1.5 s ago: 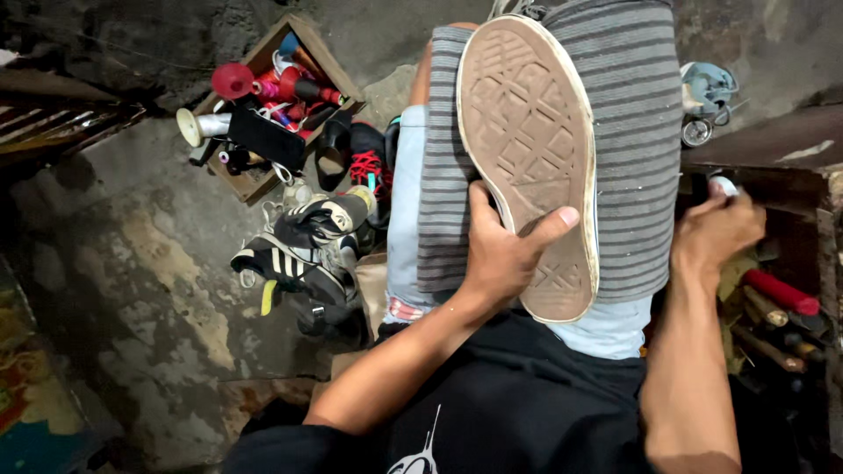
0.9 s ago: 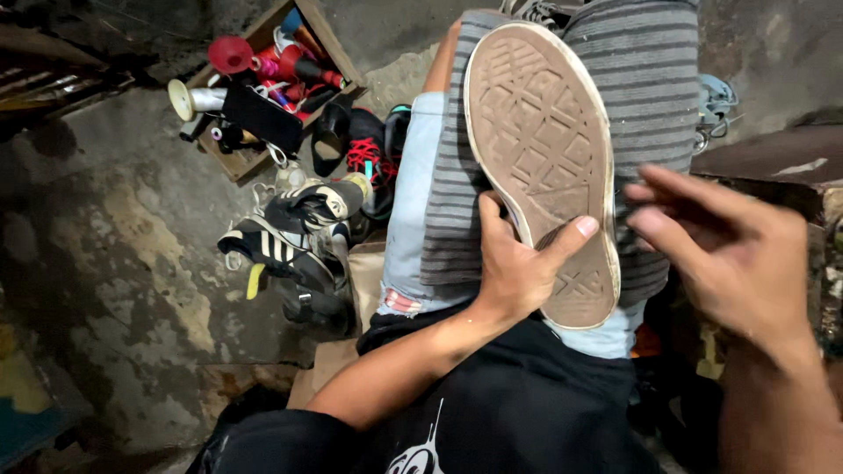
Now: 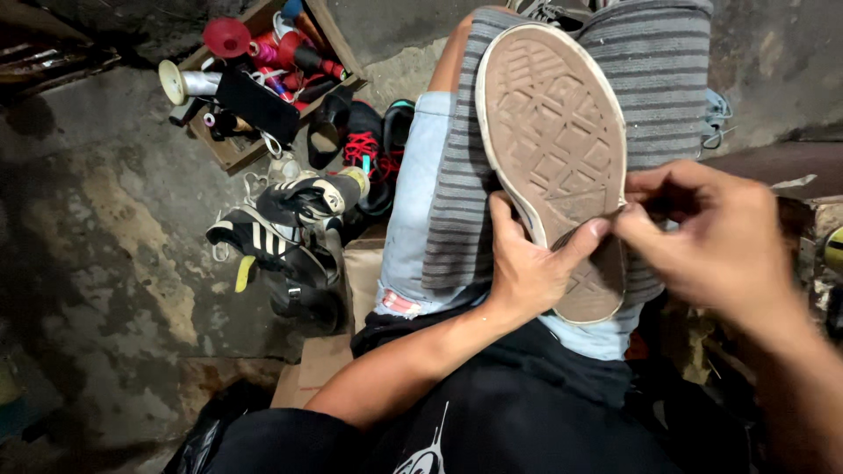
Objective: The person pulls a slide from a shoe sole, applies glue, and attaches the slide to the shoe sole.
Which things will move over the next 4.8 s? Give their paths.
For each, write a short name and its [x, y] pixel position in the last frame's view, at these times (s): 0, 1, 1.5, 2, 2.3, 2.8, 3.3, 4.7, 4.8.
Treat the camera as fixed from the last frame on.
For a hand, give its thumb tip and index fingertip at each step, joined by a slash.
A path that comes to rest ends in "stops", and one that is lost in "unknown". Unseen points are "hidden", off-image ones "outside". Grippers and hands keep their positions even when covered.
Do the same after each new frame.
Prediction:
sneaker with brown sole and white rim: [558, 169] [580, 180] [583, 183] [586, 184] [586, 187] [587, 186] [583, 185] [598, 187] [599, 189]
left hand: [600, 229]/[533, 196] [579, 280]/[533, 255] [621, 251]/[655, 179] [623, 242]/[654, 166] [620, 244]/[641, 150] [617, 244]/[629, 142] [615, 243]/[624, 144] [641, 231]/[670, 176] [643, 236]/[672, 173]
right hand: [628, 211]/[625, 189] [652, 209]/[651, 157] [653, 206]/[643, 159] [663, 179]/[647, 160] [651, 198]/[641, 143] [639, 191]/[634, 132] [654, 154]/[624, 156] [662, 218]/[635, 177] [667, 215]/[630, 191]

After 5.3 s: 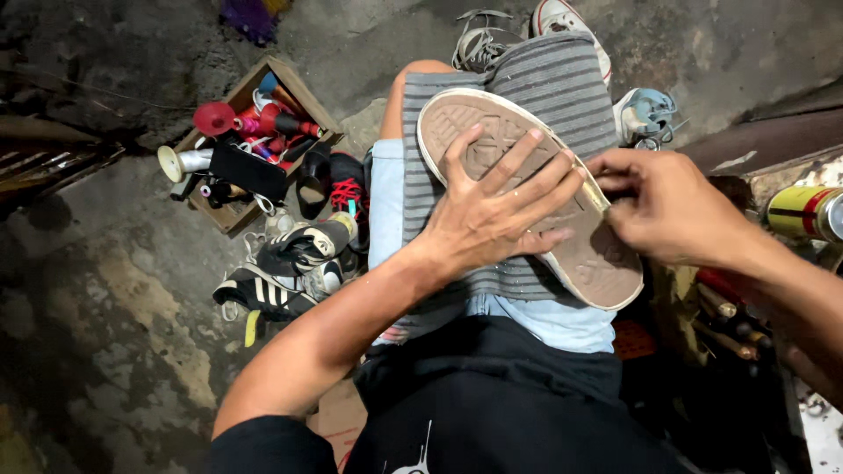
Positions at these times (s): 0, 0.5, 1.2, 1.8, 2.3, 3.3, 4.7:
sneaker with brown sole and white rim: [535, 195] [536, 195] [534, 208] [530, 214] [527, 214] [529, 205] [520, 208]
left hand: [577, 227]/[584, 169] [578, 227]/[581, 169] [529, 167]/[550, 149] [563, 184]/[568, 163] [560, 188]/[550, 176] [555, 180]/[555, 182] [548, 182]/[549, 176]
right hand: [622, 212]/[569, 185] [612, 233]/[596, 190] [582, 216]/[564, 169] [579, 231]/[572, 182] [604, 208]/[588, 195] [585, 197]/[586, 178] [705, 229]/[729, 232]

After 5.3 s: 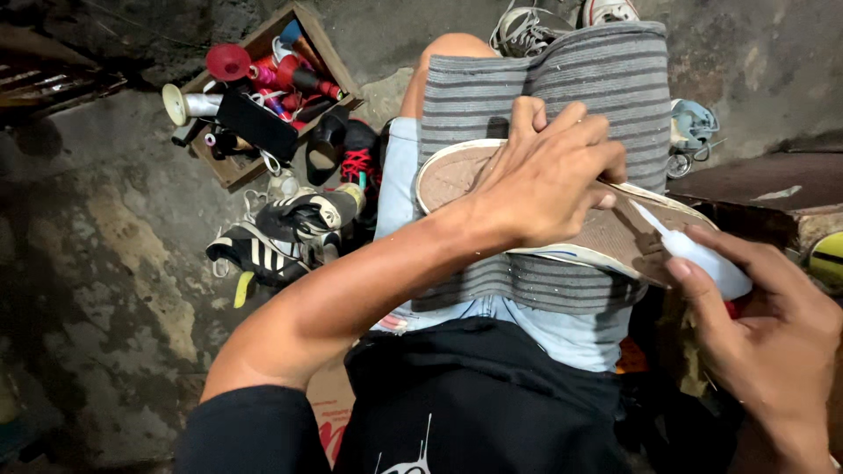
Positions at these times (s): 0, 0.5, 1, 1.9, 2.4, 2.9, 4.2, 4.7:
small white glue bottle: [702, 261] [691, 255] [692, 261] [696, 263] [702, 266] [717, 273] [740, 273] [738, 222]
left hand: [611, 199]/[613, 186] [608, 199]/[613, 183] [612, 201]/[611, 186] [614, 200]/[613, 188] [616, 198]/[616, 188] [617, 199]/[617, 192] [609, 196]/[612, 199] [602, 193]/[620, 201]
right hand: [684, 257]/[695, 227] [668, 248]/[692, 216] [671, 243]/[686, 232] [681, 244]/[690, 234] [687, 246]/[695, 236] [699, 249]/[704, 241] [720, 261]/[723, 246] [652, 234]/[710, 243]

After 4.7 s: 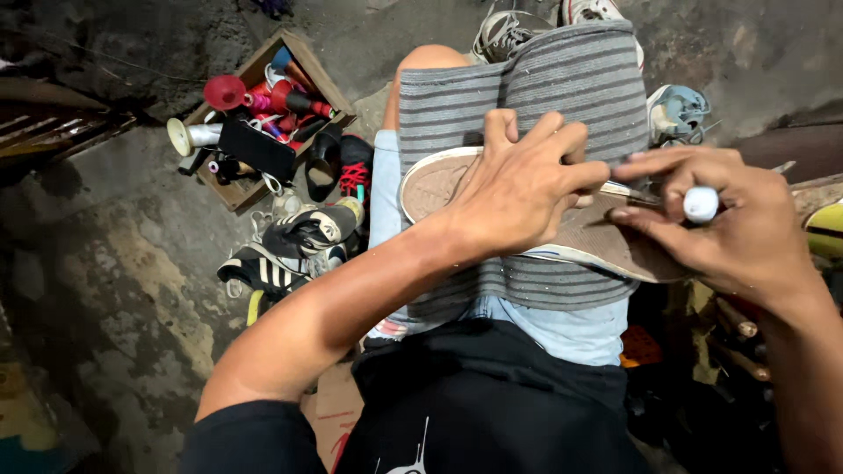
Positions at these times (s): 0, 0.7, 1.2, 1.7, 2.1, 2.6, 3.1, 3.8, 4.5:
sneaker with brown sole and white rim: [551, 216] [550, 217] [553, 217] [549, 215] [554, 218] [560, 224] [563, 218] [562, 209] [573, 204]
small white glue bottle: [701, 204] [684, 210] [706, 215] [688, 221] [675, 227] [741, 228] [802, 278] [820, 252] [762, 242]
left hand: [572, 187]/[588, 194] [579, 194]/[596, 186] [549, 187]/[591, 198] [562, 199]/[585, 205] [594, 213]/[592, 204] [614, 222]/[607, 208] [624, 209]/[637, 197] [628, 212]/[635, 184] [642, 211]/[636, 179]
right hand: [622, 223]/[677, 227] [620, 220]/[674, 236] [629, 231]/[694, 241] [621, 223]/[678, 239] [627, 225]/[665, 238] [653, 227]/[716, 245] [694, 288]/[774, 287] [785, 272]/[815, 221] [754, 270]/[767, 222]

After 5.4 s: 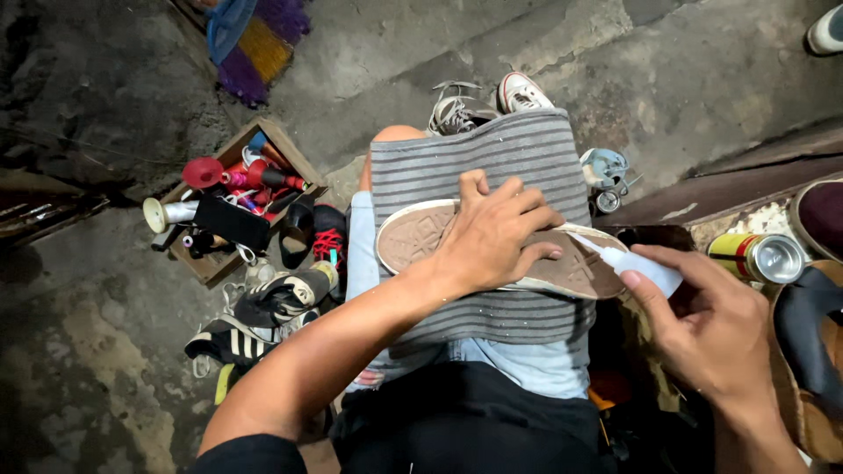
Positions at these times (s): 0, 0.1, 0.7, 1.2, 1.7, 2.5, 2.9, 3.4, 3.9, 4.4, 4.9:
sneaker with brown sole and white rim: [503, 249] [505, 249] [505, 251] [507, 256] [513, 243] [516, 253] [514, 254] [516, 254] [518, 256] stops
small white glue bottle: [641, 271] [641, 271] [680, 245] [660, 258] [674, 248] [657, 251] [650, 249] [669, 251] [667, 254] [668, 263] [685, 275]
left hand: [563, 252]/[555, 226] [564, 252]/[558, 225] [563, 245]/[562, 234] [570, 256]/[574, 242] [563, 244]/[580, 225] [572, 248]/[565, 239] [572, 253]/[556, 234] [572, 252]/[553, 238] [572, 253]/[576, 240] [562, 259]/[583, 244] [565, 263]/[581, 248]
right hand: [632, 275]/[640, 249] [632, 274]/[638, 249] [680, 252]/[665, 230] [595, 271]/[642, 263] [605, 262]/[656, 257] [596, 270]/[648, 268] [593, 271]/[644, 266] [596, 274]/[660, 265] [593, 274]/[656, 270] [594, 279]/[653, 276] [597, 282]/[666, 287]

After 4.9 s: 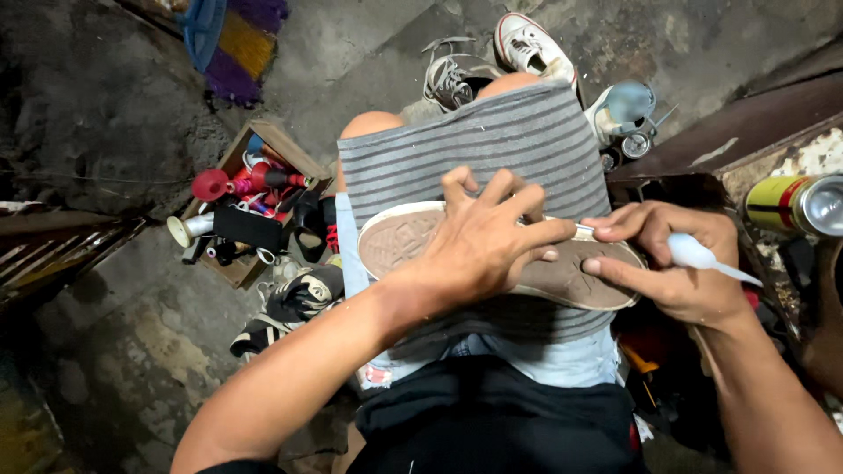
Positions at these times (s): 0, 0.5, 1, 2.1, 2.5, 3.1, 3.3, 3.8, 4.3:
sneaker with brown sole and white rim: [502, 255] [502, 254] [502, 257] [489, 255] [479, 265] [508, 216] [509, 216] [493, 231] [482, 234]
small white glue bottle: [695, 253] [676, 245] [684, 243] [573, 272] [642, 215] [633, 168] [633, 163] [685, 199] [592, 254]
left hand: [553, 250]/[568, 233] [554, 249]/[544, 220] [509, 224]/[502, 222] [492, 256]/[471, 212] [467, 273]/[464, 214] [529, 242]/[508, 155] [524, 244]/[504, 159] [523, 237]/[523, 168] [518, 245]/[487, 166]
right hand: [592, 268]/[673, 269] [590, 259]/[658, 262] [597, 254]/[667, 263] [559, 281]/[572, 246] [580, 234]/[614, 216] [571, 205]/[623, 200] [579, 207]/[619, 187] [684, 197]/[661, 172] [568, 256]/[581, 220]

